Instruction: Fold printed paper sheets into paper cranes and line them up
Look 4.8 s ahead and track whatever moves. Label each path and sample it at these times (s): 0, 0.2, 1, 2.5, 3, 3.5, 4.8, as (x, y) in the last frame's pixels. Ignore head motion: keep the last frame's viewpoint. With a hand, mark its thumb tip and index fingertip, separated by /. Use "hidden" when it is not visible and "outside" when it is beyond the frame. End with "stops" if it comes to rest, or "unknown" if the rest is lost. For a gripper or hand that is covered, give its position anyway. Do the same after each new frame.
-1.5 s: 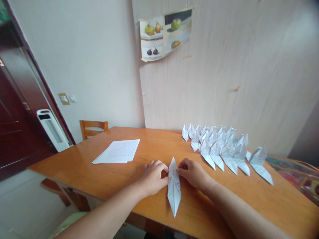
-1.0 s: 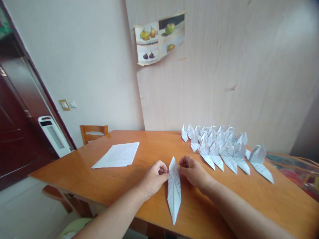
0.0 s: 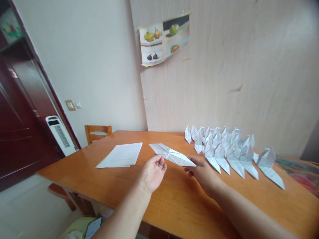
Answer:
partly folded white paper crane: (172, 155) (176, 155) (186, 162) (181, 177) (175, 189) (174, 188) (175, 174)
left hand: (161, 157)/(158, 156) (166, 158)/(163, 158) (172, 166)/(167, 148) (172, 177)/(175, 171) (170, 182)/(169, 185) (167, 186)/(169, 187) (172, 181)/(167, 182)
right hand: (184, 164)/(183, 164) (177, 167)/(175, 166) (181, 166)/(175, 164) (182, 175)/(182, 178) (182, 184)/(181, 187) (182, 186)/(183, 190) (178, 178)/(183, 184)

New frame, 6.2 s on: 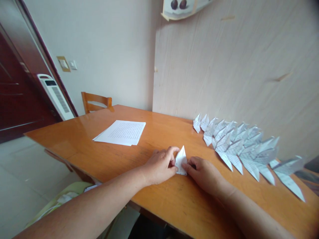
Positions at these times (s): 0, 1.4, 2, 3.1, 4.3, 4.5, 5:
partly folded white paper crane: (181, 163) (181, 163) (180, 163) (188, 220) outside outside (181, 237)
left hand: (174, 169)/(180, 154) (177, 173)/(180, 171) (176, 173)/(179, 169) (179, 212)/(183, 209) outside outside outside/(159, 230)
right hand: (185, 165)/(190, 172) (192, 170)/(186, 166) (189, 165)/(184, 166) (189, 206)/(187, 209) outside outside outside/(205, 222)

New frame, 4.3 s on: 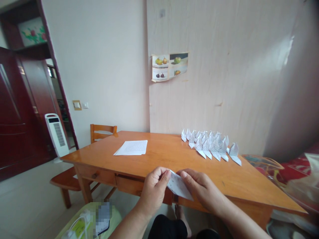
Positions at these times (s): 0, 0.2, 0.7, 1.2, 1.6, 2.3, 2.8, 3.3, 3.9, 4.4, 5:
partly folded white paper crane: (178, 185) (177, 186) (176, 170) (180, 165) (177, 166) (176, 168) (174, 166) (177, 170) (182, 173) (181, 175) (180, 172)
left hand: (171, 172)/(172, 178) (172, 173)/(173, 181) (164, 165)/(167, 171) (172, 171)/(174, 175) (175, 173)/(177, 174) (175, 175)/(178, 178) (173, 173)/(173, 177) (173, 179)/(172, 178) (171, 176)/(178, 179) (177, 179)/(177, 178) (176, 178)/(172, 178)
right hand: (181, 174)/(180, 185) (178, 178)/(181, 191) (194, 167)/(186, 169) (180, 172)/(178, 183) (179, 173)/(182, 186) (180, 172)/(182, 184) (178, 180)/(183, 190) (182, 177)/(177, 178) (184, 175)/(182, 181) (181, 179)/(183, 185) (180, 180)/(183, 189)

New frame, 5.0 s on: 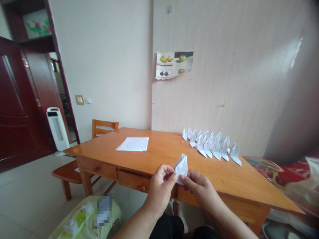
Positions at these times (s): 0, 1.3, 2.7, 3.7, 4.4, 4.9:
partly folded white paper crane: (181, 169) (176, 166) (176, 166) (176, 166) stops
left hand: (177, 173)/(174, 173) (174, 171)/(171, 175) (174, 171)/(173, 173) (180, 178)/(179, 185) (177, 176)/(178, 186) (178, 176)/(176, 188)
right hand: (181, 175)/(184, 185) (182, 180)/(179, 173) (180, 177)/(183, 190) (182, 177)/(185, 189) (186, 176)/(186, 187) (181, 181)/(179, 191)

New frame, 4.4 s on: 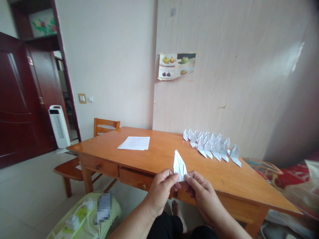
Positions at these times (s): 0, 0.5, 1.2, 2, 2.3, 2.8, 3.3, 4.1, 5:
partly folded white paper crane: (179, 166) (179, 166) (179, 169) (178, 169) (173, 171) (173, 174) (173, 182) (182, 166) (183, 167)
left hand: (179, 174)/(179, 183) (179, 173)/(177, 186) (178, 173)/(174, 181) (177, 171)/(179, 177) (184, 179)/(185, 178) (179, 172)/(181, 173) (166, 156)/(169, 158) (181, 176)/(178, 184) (184, 180)/(181, 189)
right hand: (187, 175)/(187, 185) (182, 178)/(180, 188) (182, 179)/(183, 190) (181, 180)/(183, 192) (180, 182)/(178, 192) (179, 184)/(182, 197) (178, 190)/(179, 201) (185, 178)/(183, 190) (188, 176)/(188, 187)

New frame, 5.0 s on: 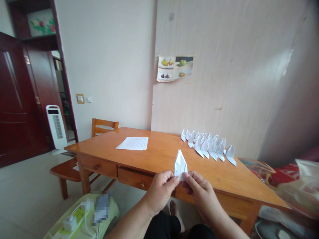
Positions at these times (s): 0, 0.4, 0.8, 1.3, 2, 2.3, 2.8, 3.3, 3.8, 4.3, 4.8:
partly folded white paper crane: (180, 165) (180, 166) (179, 167) (178, 162) (177, 154) (178, 156) (178, 159) (176, 160) (176, 168) (179, 159) (178, 157)
left hand: (182, 177)/(179, 186) (181, 178)/(180, 185) (179, 178)/(175, 186) (177, 170)/(175, 176) (176, 162)/(175, 164) (175, 165)/(173, 168) (174, 167)/(173, 169) (173, 164)/(174, 159) (178, 171)/(176, 163) (180, 159)/(176, 156) (176, 155)/(180, 152)
right hand: (186, 174)/(185, 184) (186, 175)/(186, 186) (184, 177)/(183, 188) (180, 171)/(182, 179) (181, 159)/(182, 157) (181, 160)/(182, 160) (182, 157)/(181, 160) (178, 162)/(178, 164) (181, 170)/(177, 164) (181, 157)/(180, 154) (181, 159)/(178, 150)

